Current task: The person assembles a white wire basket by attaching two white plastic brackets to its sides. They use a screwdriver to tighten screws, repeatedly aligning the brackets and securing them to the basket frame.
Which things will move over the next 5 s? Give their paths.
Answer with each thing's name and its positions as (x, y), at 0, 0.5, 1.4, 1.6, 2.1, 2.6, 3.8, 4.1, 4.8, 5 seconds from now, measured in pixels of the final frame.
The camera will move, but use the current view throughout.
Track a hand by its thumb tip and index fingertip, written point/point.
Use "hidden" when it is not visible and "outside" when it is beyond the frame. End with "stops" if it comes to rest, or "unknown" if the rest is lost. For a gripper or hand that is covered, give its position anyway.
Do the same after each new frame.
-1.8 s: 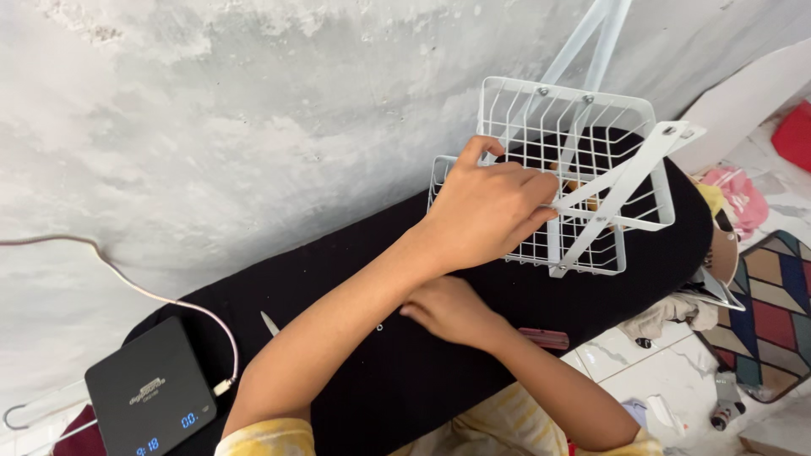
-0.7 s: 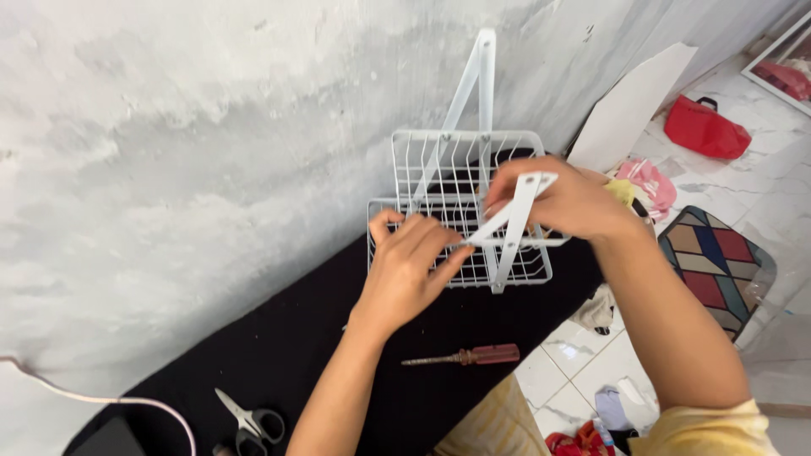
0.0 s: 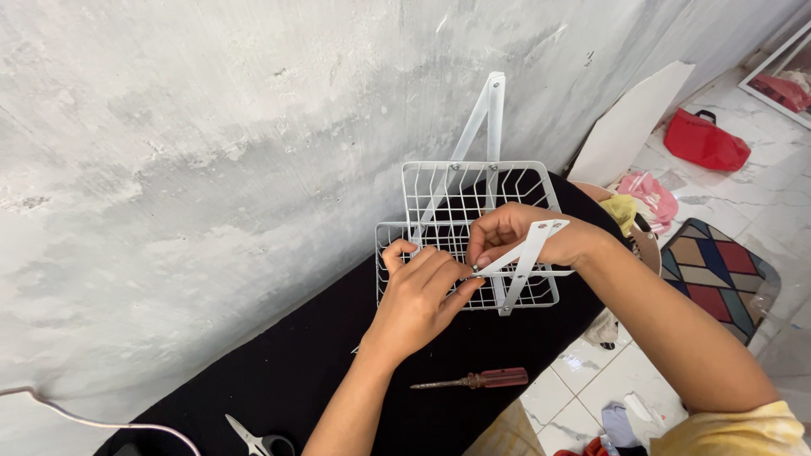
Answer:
red-handled screwdriver: (474, 381) (474, 381) (474, 381) (474, 381) (474, 381) (474, 381) (548, 381) (541, 372) (555, 381) (560, 384)
left hand: (479, 285)/(467, 279) (480, 287)/(467, 281) (478, 288)/(468, 284) (477, 287)/(465, 284) (475, 284)/(465, 281) (475, 284)/(462, 282) (469, 282)/(475, 274) (470, 283)/(476, 275) (482, 291)/(498, 278) (487, 289)/(497, 278)
right hand: (477, 270)/(480, 267) (473, 272)/(479, 271) (474, 274)/(477, 274) (478, 274)/(476, 272) (465, 261)/(484, 275) (469, 238)/(486, 269) (556, 409)/(567, 379) (551, 397)/(564, 375) (565, 411)/(578, 393) (570, 416)/(582, 396)

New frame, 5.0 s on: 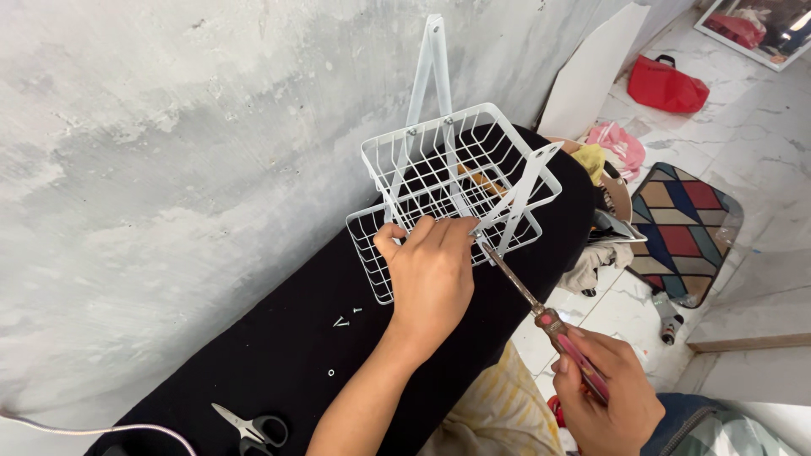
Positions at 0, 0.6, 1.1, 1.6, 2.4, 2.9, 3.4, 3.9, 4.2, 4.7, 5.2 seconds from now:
right hand: (563, 354)/(573, 332) (553, 348)/(567, 331) (574, 350)/(587, 324) (571, 359)/(591, 341) (571, 346)/(597, 326) (571, 347)/(592, 333) (562, 345)/(596, 326) (556, 347)/(579, 331) (570, 334)/(582, 313) (555, 343)/(582, 333) (544, 346)/(569, 334)

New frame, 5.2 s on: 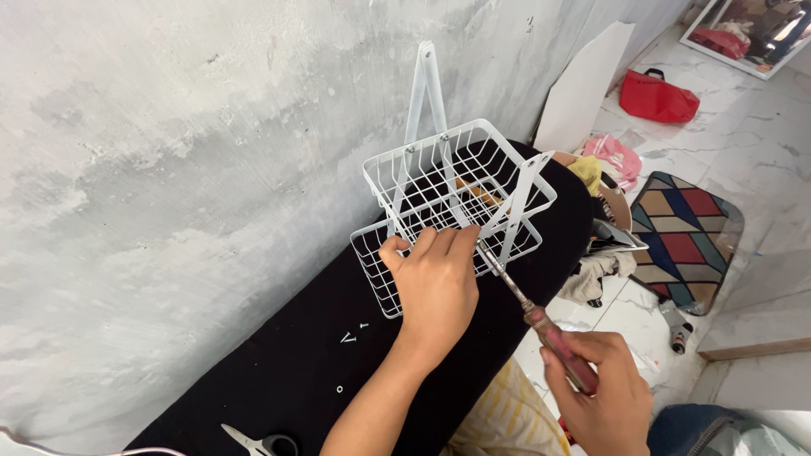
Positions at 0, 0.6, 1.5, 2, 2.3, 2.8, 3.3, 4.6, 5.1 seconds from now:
white two-tier wire basket with brackets: (454, 204) (453, 204) (457, 199) (459, 199) (459, 199) (457, 199) (457, 200) (436, 199) (416, 209)
red-handled screwdriver: (536, 317) (544, 312) (542, 317) (546, 313) (548, 312) (538, 314) (534, 319) (478, 340) (412, 334)
left hand: (461, 250)/(475, 230) (459, 251)/(475, 230) (465, 250)/(480, 229) (466, 249)/(480, 229) (466, 249)/(480, 229) (464, 251)/(480, 230) (463, 254)/(483, 231) (438, 225)/(436, 219) (323, 257)/(305, 244)
right hand: (546, 350)/(569, 337) (564, 348)/(579, 330) (552, 351)/(571, 335) (557, 352)/(587, 330) (561, 347)/(584, 332) (558, 348)/(561, 317) (568, 361)/(549, 316) (496, 368)/(490, 324) (420, 364)/(408, 336)

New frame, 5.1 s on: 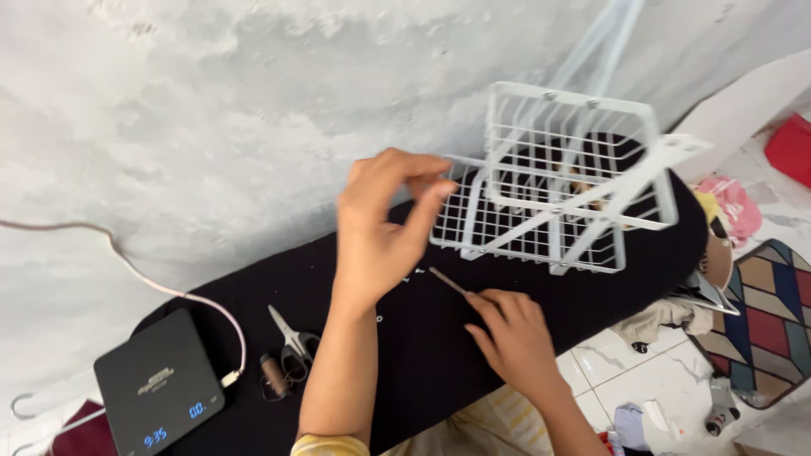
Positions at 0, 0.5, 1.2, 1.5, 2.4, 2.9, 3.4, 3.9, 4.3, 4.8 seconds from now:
white two-tier wire basket with brackets: (558, 177) (558, 177) (578, 175) (581, 177) (586, 183) (592, 187) (594, 180) (578, 184) stops
red-handled screwdriver: (470, 298) (495, 306) stops
small silver screw: (419, 271) (478, 263) (569, 250) (573, 241) (626, 244) (620, 226) (638, 201) (621, 189) (622, 187) (645, 181)
left hand: (455, 183)/(446, 163) (390, 177)/(387, 146) (581, 217)/(584, 187) (589, 216)/(589, 217) (603, 230)/(583, 224) (602, 233)/(584, 218) (605, 194)/(604, 180) (595, 190)/(603, 176) (637, 174)/(628, 178) (623, 154)/(616, 153)
right hand: (471, 327)/(470, 297) (421, 283)/(415, 271) (583, 253)/(595, 229) (587, 241)/(588, 232) (649, 244)/(654, 237) (642, 224)/(663, 225) (651, 199)/(671, 195) (636, 189)/(658, 190) (638, 184)/(659, 186) (655, 187)/(676, 184)

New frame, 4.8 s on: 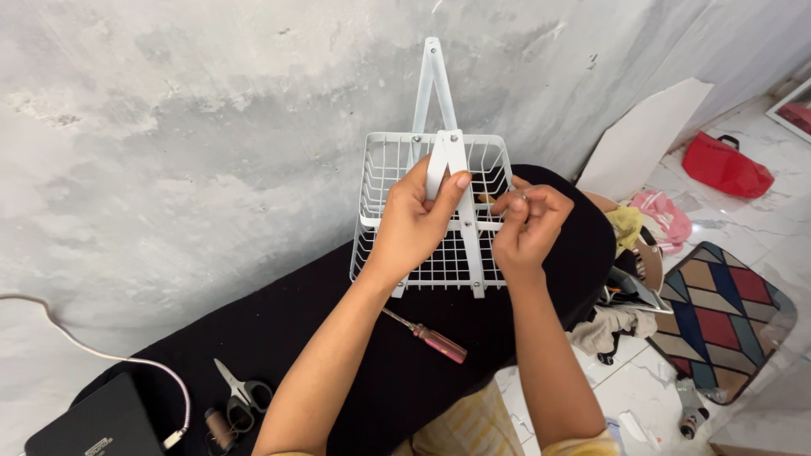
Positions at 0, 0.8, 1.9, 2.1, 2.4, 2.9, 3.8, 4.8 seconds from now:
small silver screw: (522, 195) (511, 175) (490, 247) (489, 247) (488, 250) (503, 243) (453, 215) (455, 219)
left hand: (465, 177)/(467, 176) (441, 216)/(405, 163) (452, 212)/(438, 191) (462, 211)/(441, 196) (459, 212)/(433, 201) (463, 214)/(437, 208) (453, 216)/(434, 209) (452, 232)/(429, 193)
right hand: (514, 200)/(529, 195) (513, 173)/(527, 170) (478, 244)/(486, 247) (476, 245)/(484, 246) (477, 246)/(486, 247) (501, 243)/(512, 249) (464, 224)/(465, 216) (464, 224)/(470, 214)

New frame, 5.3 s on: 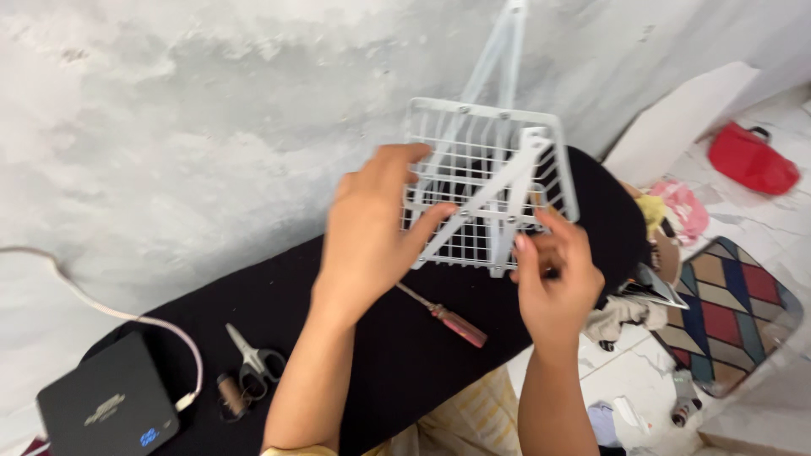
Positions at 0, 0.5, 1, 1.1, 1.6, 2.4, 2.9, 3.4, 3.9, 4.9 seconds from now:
left hand: (446, 211)/(421, 159) (389, 218)/(350, 165) (511, 239)/(476, 179) (516, 233)/(482, 193) (518, 232)/(485, 216) (515, 231)/(481, 217) (515, 231)/(482, 215) (515, 230)/(480, 212) (515, 231)/(480, 212) (498, 230)/(488, 184)
right hand: (519, 238)/(535, 217) (351, 334)/(332, 312) (503, 294)/(498, 290) (566, 249)/(556, 249) (518, 212)/(510, 205) (518, 220)/(503, 210) (520, 217)/(509, 214) (516, 218)/(507, 215) (509, 220)/(501, 219) (560, 208)/(563, 204)

